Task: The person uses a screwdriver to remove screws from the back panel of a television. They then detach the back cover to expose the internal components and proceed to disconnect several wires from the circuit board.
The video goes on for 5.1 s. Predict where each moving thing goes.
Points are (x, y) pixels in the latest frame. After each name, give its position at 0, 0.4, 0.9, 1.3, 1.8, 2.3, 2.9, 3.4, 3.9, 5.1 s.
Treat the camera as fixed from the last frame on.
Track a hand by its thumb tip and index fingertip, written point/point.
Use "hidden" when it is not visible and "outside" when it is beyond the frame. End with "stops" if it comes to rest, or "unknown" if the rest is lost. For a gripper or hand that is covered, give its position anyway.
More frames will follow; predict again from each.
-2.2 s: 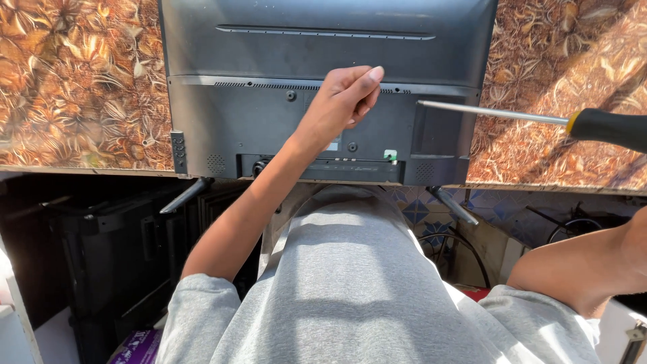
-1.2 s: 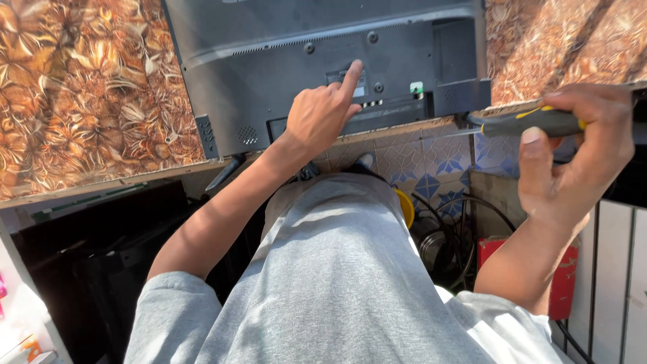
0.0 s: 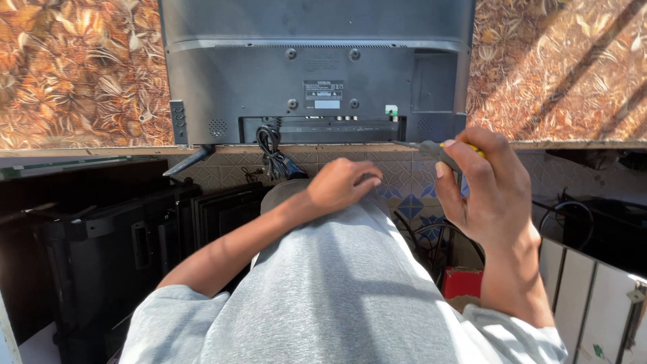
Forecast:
black and yellow screwdriver: (441, 152) (432, 154) (425, 157) (416, 161) (422, 157) (422, 156) (421, 157) (440, 152) (440, 155) (587, 65)
left hand: (378, 180)/(382, 178) (383, 147)/(395, 151) (375, 151)/(393, 147) (375, 152)/(392, 147) (375, 151)/(394, 147) (376, 150)/(394, 147) (375, 150)/(393, 148) (376, 151)/(393, 148) (377, 151)/(394, 148) (379, 166)/(357, 190)
right hand: (444, 162)/(450, 147) (434, 167)/(444, 149) (445, 184)/(440, 156) (452, 192)/(428, 167) (438, 187)/(416, 164) (441, 185)/(413, 158) (435, 181)/(425, 153) (442, 180)/(435, 146) (443, 169)/(441, 153) (600, 91)/(600, 107)

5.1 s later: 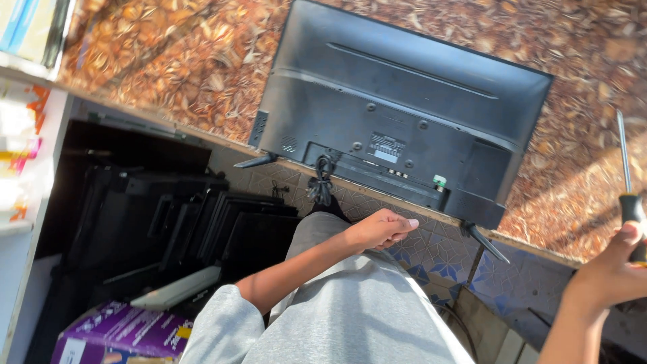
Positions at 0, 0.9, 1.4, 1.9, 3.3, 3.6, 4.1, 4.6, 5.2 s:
black and yellow screwdriver: (630, 200) (538, 168) (546, 162) (538, 170) (557, 130) stops
bundled black power cord with plug: (322, 179) (322, 179) (322, 179) (322, 179) (322, 179) (322, 179) (322, 179) (315, 176) (320, 163)
right hand: (638, 227)/(635, 241) (552, 187)/(556, 189) (552, 191)/(558, 188) (548, 192)/(553, 194) (432, 186)/(456, 180) (435, 182)/(457, 177) (435, 187)/(458, 181) (441, 192)/(467, 186) (463, 178)/(486, 174)

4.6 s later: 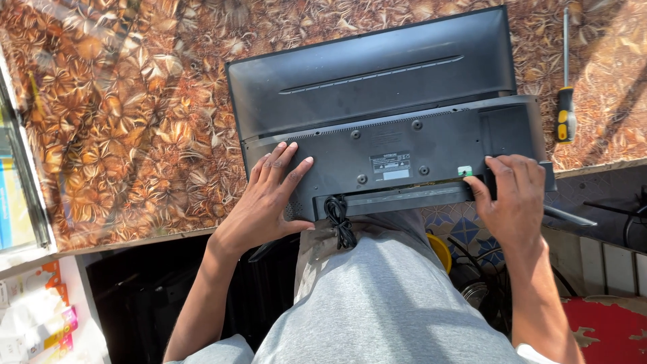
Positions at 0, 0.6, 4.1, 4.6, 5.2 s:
black TV back cover with stand legs: (392, 162) (388, 153) (441, 72) (425, 72) (434, 90)
bundled black power cord with plug: (339, 219) (335, 204) (364, 55) (361, 58) (364, 83)
left hand: (313, 229)/(309, 160) (215, 185)/(228, 173) (226, 103)/(245, 90) (225, 109)/(244, 93) (233, 127)/(248, 108)
right hand: (466, 177)/(488, 159) (483, 157)/(502, 141) outside (454, 155)/(449, 147) (385, 170)/(379, 171)

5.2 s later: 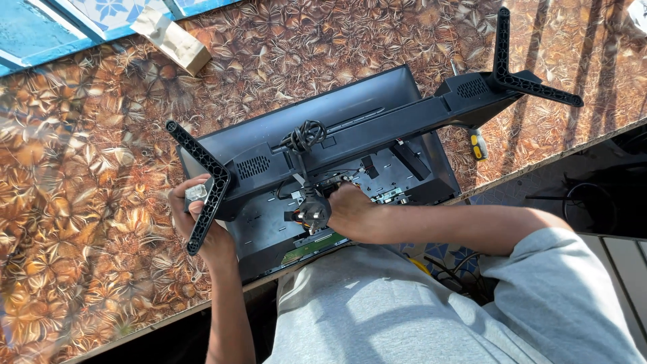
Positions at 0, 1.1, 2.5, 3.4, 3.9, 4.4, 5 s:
black and yellow screwdriver: (476, 140) (476, 140) hidden (470, 127) (510, 109) (424, 156) (337, 184)
black TV back cover with stand legs: (364, 140) (365, 146) (333, 109) stops
bundled black power cord with plug: (305, 144) (311, 144) (261, 73) (233, 73) stops
left hand: (191, 206)/(203, 183) (194, 204)/(207, 181) (156, 97)/(169, 123) (174, 135)/(178, 124) (158, 207)/(155, 197) (289, 207)/(288, 203) (288, 205)/(288, 201)
right hand: (345, 209)/(340, 211) (342, 214)/(328, 206) (469, 118)/(466, 102) (455, 138)/(476, 131) (511, 125)/(523, 116) (481, 165)/(465, 153) (340, 185)/(355, 161)

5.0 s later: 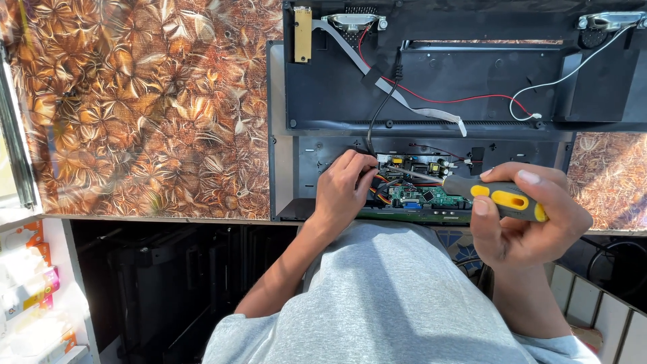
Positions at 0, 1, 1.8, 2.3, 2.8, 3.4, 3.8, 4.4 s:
black and yellow screwdriver: (470, 189) (439, 205) (431, 196) (445, 205) (444, 200) (479, 188) (528, 204) (590, 220)
left hand: (372, 168)/(375, 165) (373, 167)/(373, 166) (396, 183)/(420, 177) (418, 211)/(428, 169) (398, 177)/(410, 182) (367, 160)/(374, 156) (390, 178)/(396, 174) (403, 185)/(411, 181)
right hand: (484, 199)/(529, 183) (433, 227)/(465, 219) (439, 203)/(425, 196) (436, 225)/(432, 210) (449, 229)/(420, 206) (499, 205)/(501, 189) (579, 223)/(599, 222) outside

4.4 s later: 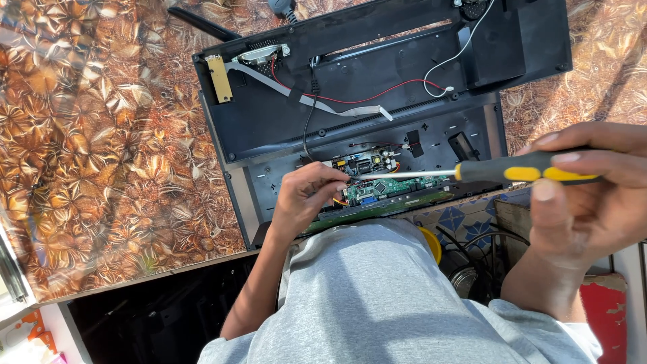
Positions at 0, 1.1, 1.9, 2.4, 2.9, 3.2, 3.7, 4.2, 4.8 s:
black and yellow screwdriver: (480, 171) (464, 173) (459, 178) (446, 169) (442, 171) (441, 165) (447, 168) (445, 164) (484, 173)
left hand: (343, 185)/(348, 179) (307, 163)/(322, 158) (341, 151)/(353, 158) (410, 170)/(427, 157) (419, 169)/(423, 161) (422, 179)/(433, 142) (423, 173)/(437, 154) (389, 146)/(394, 148) (338, 136)/(352, 149)
right hand: (551, 178)/(567, 164) (475, 182)/(482, 174) (501, 213)/(447, 193) (461, 197)/(430, 178) (481, 192)/(449, 169) (426, 195)/(438, 153) (479, 183)/(448, 152) (435, 194)/(454, 151) (530, 196)/(523, 183)

